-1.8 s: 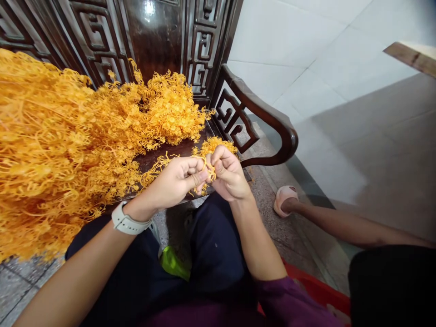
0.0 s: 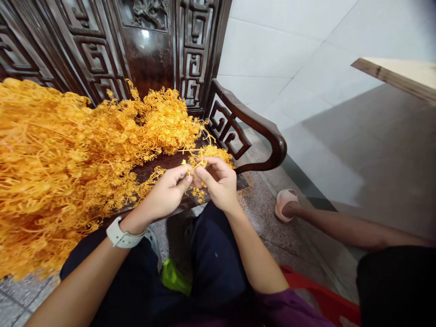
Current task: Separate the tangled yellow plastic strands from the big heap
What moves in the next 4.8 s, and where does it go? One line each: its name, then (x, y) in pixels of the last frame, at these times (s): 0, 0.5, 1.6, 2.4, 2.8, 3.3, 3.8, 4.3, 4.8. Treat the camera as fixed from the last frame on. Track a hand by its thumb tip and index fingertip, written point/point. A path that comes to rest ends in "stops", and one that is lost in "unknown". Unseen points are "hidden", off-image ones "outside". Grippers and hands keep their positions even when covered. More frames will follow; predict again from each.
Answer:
yellow plastic sprig with few florets: (194, 165) (193, 169) (186, 179) (180, 215) (179, 218) (172, 192) (168, 204) (165, 206) (174, 188)
left hand: (197, 178)/(197, 185) (193, 173)/(192, 180) (187, 157)/(181, 173) (203, 179)/(196, 193) (199, 181)/(188, 197) (179, 157)/(177, 168) (178, 166)/(173, 178) (162, 145)/(154, 172) (165, 147)/(167, 159)
right hand: (197, 169)/(199, 163) (204, 167)/(208, 170) (191, 171)/(194, 168) (203, 175)/(201, 180) (218, 187)/(218, 188) (228, 152)/(228, 155) (220, 153)/(221, 158) (208, 163)/(201, 170) (187, 182)/(185, 176)

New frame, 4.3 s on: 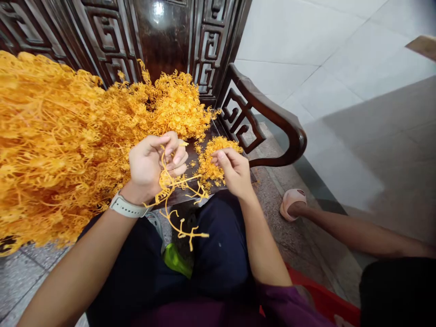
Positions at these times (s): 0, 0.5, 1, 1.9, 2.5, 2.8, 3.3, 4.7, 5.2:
yellow plastic sprig with few florets: (175, 191) (184, 174) (192, 170) (199, 178) (201, 170) (203, 173) (206, 172) (197, 208) (191, 189)
left hand: (177, 127)/(165, 155) (177, 132)/(178, 145) (192, 142)/(190, 139) (204, 151)/(205, 151) (198, 166)/(202, 150) (208, 166)/(202, 145) (201, 172)/(208, 146) (208, 182)/(200, 187) (198, 169)/(191, 175)
right hand: (220, 152)/(212, 159) (198, 170)/(196, 163) (202, 165)/(206, 168) (206, 165)/(207, 168) (216, 169)/(224, 162) (208, 162)/(208, 158) (210, 157)/(210, 159) (250, 143)/(255, 149) (233, 145)/(233, 141)

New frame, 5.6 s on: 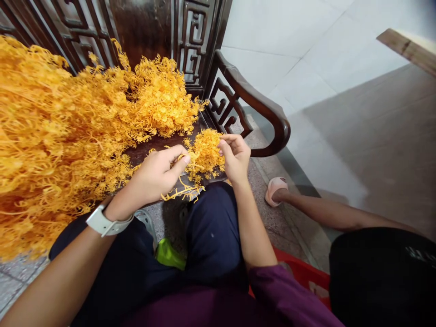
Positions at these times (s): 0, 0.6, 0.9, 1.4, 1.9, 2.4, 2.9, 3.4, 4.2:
yellow plastic sprig with few florets: (184, 183) (185, 185) (187, 185) (184, 193) (175, 186) (183, 186) (191, 171) (193, 189) (165, 170)
left hand: (191, 159)/(186, 168) (203, 166)/(183, 169) (199, 171)/(195, 169) (189, 181)/(183, 193) (196, 163)/(190, 166) (201, 173)/(198, 179) (203, 175)/(200, 180) (208, 191)/(194, 199) (182, 137)/(182, 141)
right hand: (219, 141)/(219, 140) (201, 151)/(205, 157) (201, 151)/(203, 157) (195, 170)/(199, 172) (202, 155)/(197, 156) (199, 156)/(203, 160) (202, 159)/(202, 167) (215, 179)/(211, 182) (221, 139)/(222, 148)

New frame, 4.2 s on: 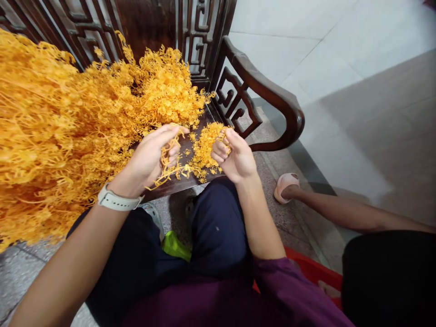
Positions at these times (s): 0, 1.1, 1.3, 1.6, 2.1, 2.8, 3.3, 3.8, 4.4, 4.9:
yellow plastic sprig with few florets: (169, 163) (169, 140) (177, 141) (194, 146) (218, 132) hidden hidden hidden hidden hidden
yellow plastic sprig with many florets: (148, 159) (148, 159) (148, 159) (148, 159) (148, 159) (155, 171) (147, 162) (160, 160) (157, 167) (147, 161)
left hand: (185, 130)/(186, 134) (159, 118)/(154, 117) (165, 122)/(163, 113) (183, 133)/(176, 111) (182, 134)/(169, 109) (165, 160)/(165, 161) (164, 139)/(157, 144) (163, 148)/(165, 142) (166, 126)/(153, 138) (142, 96)/(131, 114)
right hand: (226, 131)/(228, 142) (210, 146)/(208, 138) (206, 148)/(204, 136) (200, 156)/(199, 135) (227, 133)/(223, 136) unknown

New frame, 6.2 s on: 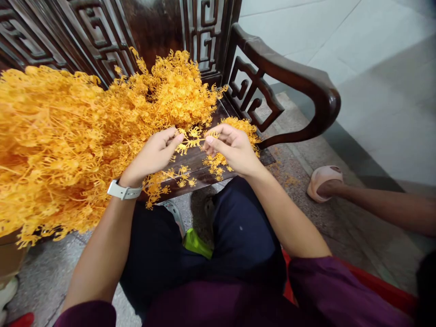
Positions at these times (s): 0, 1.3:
yellow plastic sprig with many florets: (178, 159) (192, 171)
left hand: (186, 136)/(174, 148) (192, 168)/(189, 178)
right hand: (204, 138)/(208, 139) (203, 144)/(200, 148)

